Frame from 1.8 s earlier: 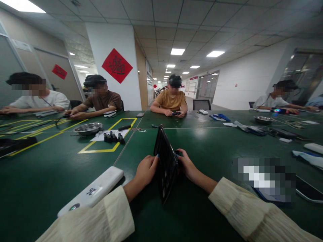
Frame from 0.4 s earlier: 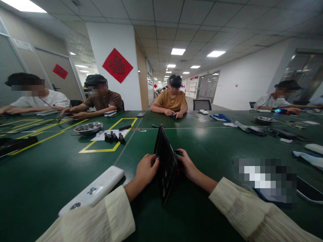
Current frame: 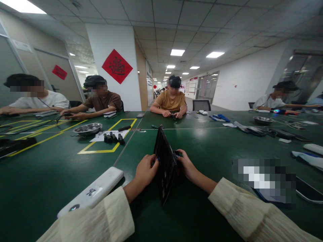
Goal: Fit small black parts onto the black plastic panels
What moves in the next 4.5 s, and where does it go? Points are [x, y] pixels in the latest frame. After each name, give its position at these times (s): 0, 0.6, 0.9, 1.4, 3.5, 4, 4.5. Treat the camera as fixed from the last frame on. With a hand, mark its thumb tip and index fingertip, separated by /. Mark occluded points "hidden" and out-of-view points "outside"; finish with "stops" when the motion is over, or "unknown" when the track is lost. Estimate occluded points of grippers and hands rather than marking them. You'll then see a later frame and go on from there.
glossy black panel with fitted part: [166, 163] [166, 164] [166, 164] [166, 164] [154, 168] [158, 169] [157, 172]
right hand: [176, 156]/[176, 152] [176, 156]/[176, 152] [176, 156]/[176, 152] [176, 157]/[176, 152] [167, 154]/[171, 143] [165, 153]/[170, 143] [160, 155]/[164, 143]

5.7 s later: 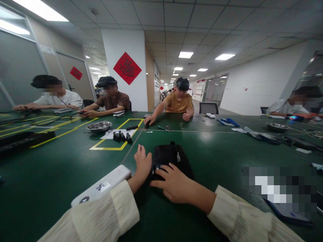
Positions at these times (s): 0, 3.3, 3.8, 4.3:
glossy black panel with fitted part: [171, 168] hidden hidden [262, 157]
left hand: [148, 153]/[144, 146] [154, 159]/[159, 154] [154, 159]/[159, 154] [153, 157]/[158, 150]

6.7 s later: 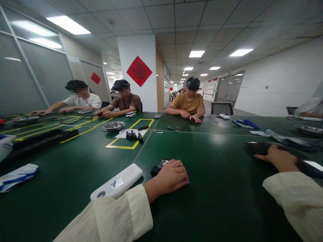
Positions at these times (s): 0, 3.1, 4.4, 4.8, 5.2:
glossy black plastic panel: [278, 155] [192, 180] stops
small black part with white label: [160, 167] [160, 167] [160, 167] [169, 167] [167, 161]
left hand: [188, 184]/[187, 181] [184, 179]/[184, 179] [181, 169]/[181, 170] [168, 154]/[167, 156] [173, 159]/[171, 154]
right hand: [255, 152]/[272, 147] [270, 153]/[276, 148] [227, 150]/[223, 149] [211, 158]/[206, 155] [212, 161]/[205, 149]

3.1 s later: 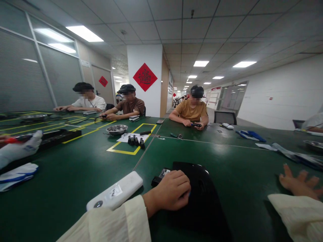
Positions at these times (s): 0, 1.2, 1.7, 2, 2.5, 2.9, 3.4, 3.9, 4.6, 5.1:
small black part with white label: [160, 177] [160, 177] [172, 178] [170, 171] [169, 162] [181, 186] [182, 180] [186, 181] [189, 179] [189, 178]
left hand: [188, 193]/[188, 193] [185, 181]/[185, 183] [171, 163]/[170, 165] [176, 170]/[174, 163] [173, 160]/[166, 152] [186, 168]/[177, 162] [183, 173]/[180, 165] [184, 170]/[180, 162] [191, 184]/[185, 161] [191, 177]/[188, 167]
right hand: [281, 170]/[287, 165] [233, 163]/[229, 162] [216, 170]/[211, 166] [217, 174]/[210, 160] [219, 175]/[209, 162] [204, 190]/[195, 172] [197, 203]/[187, 187] [199, 203]/[185, 191] [202, 203]/[189, 191] [200, 198]/[190, 190]

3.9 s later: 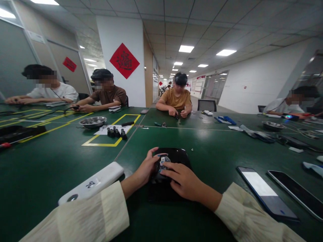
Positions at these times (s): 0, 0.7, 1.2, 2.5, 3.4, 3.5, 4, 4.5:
small black part with white label: [162, 165] [165, 163] [166, 162] [181, 154] [177, 158] stops
small silver screw: [192, 149] [192, 149] [192, 149] hidden [192, 149] [192, 149] [171, 161] [168, 164]
left hand: [161, 156]/[159, 149] [167, 167]/[163, 148] [167, 161]/[166, 153] [153, 155]/[155, 155] [154, 156]/[156, 156] [155, 156]/[156, 156] [164, 166]/[169, 163] [164, 166]/[169, 168]
right hand: [174, 181]/[161, 174] [176, 180]/[164, 173] [174, 177]/[165, 172] [185, 151]/[181, 142] [195, 150]/[192, 147] [194, 150]/[192, 149] [179, 161]/[175, 159] [174, 167]/[170, 161]

